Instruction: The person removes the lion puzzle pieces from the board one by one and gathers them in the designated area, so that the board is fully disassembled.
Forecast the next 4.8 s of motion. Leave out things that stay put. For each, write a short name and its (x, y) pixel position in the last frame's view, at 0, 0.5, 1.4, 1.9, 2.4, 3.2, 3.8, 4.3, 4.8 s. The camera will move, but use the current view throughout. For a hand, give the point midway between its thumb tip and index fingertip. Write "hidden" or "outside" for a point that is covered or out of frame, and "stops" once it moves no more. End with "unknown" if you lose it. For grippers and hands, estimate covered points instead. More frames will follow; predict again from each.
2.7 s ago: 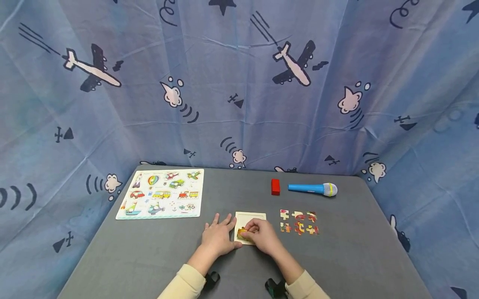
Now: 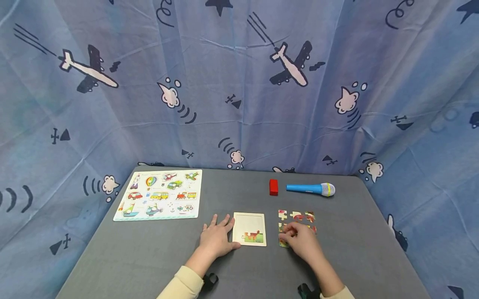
orange-green lion puzzle edge piece: (249, 237) (249, 237) hidden hidden (245, 236) (251, 236) (291, 239) (299, 242) (297, 243)
right hand: (289, 233) (273, 229) (248, 233) (249, 234) (253, 231) (259, 233) (297, 233) (309, 239) (307, 239)

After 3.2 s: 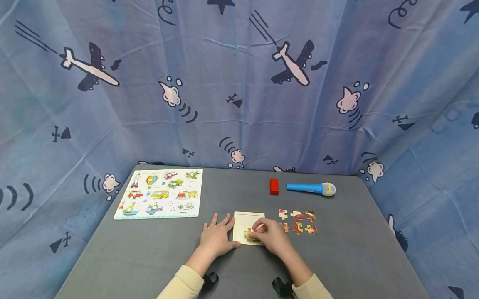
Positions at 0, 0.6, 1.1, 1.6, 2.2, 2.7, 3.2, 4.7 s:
orange-green lion puzzle edge piece: (251, 235) (292, 238) (299, 242) stops
green-red lion puzzle corner piece: (258, 237) (258, 237) (258, 237) (258, 237) (258, 237) (258, 237) hidden (314, 243)
right hand: (259, 232) (298, 232) (310, 239) (307, 239) (294, 229) (264, 227) (261, 233) (318, 233)

